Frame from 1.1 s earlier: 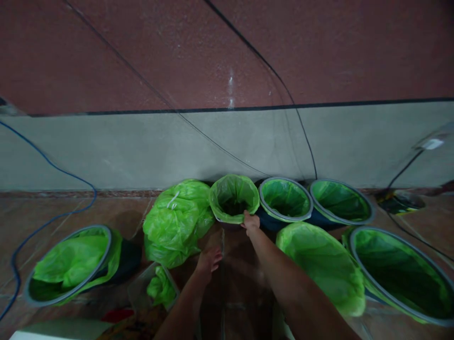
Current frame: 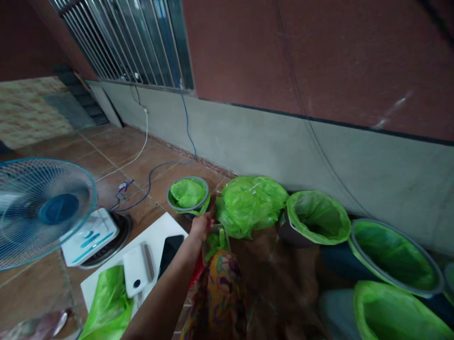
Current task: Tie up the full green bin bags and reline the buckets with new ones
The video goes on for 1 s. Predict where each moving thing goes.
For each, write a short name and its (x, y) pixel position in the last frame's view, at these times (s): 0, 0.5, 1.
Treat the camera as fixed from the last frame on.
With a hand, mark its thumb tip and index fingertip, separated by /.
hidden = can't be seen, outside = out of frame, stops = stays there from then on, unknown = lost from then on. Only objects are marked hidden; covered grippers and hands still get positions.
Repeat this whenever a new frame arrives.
dark blue bucket: (190, 203) (198, 206) (206, 209)
full green drawstring bag: (188, 194) (197, 197) (206, 200)
grey bucket rim ring: (188, 195) (197, 199) (205, 203)

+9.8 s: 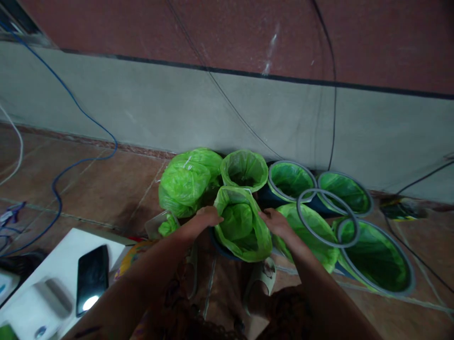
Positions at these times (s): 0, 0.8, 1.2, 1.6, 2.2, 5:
right hand: (259, 212)/(262, 214) (256, 228)/(256, 231) (255, 241)/(259, 242) (263, 215)/(267, 221) (271, 207)/(270, 203) (235, 230)/(236, 235)

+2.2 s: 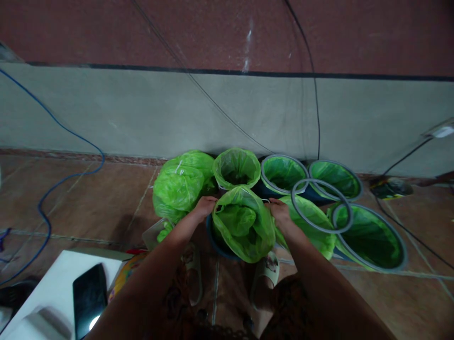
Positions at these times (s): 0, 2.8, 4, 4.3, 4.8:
left hand: (217, 204)/(222, 205) (231, 238)/(232, 234) (246, 200)/(248, 201) (250, 208)/(250, 213) (236, 195)/(238, 203)
right hand: (266, 203)/(265, 198) (233, 230)/(234, 235) (252, 187)/(247, 194) (264, 182)/(258, 187) (263, 202)/(266, 197)

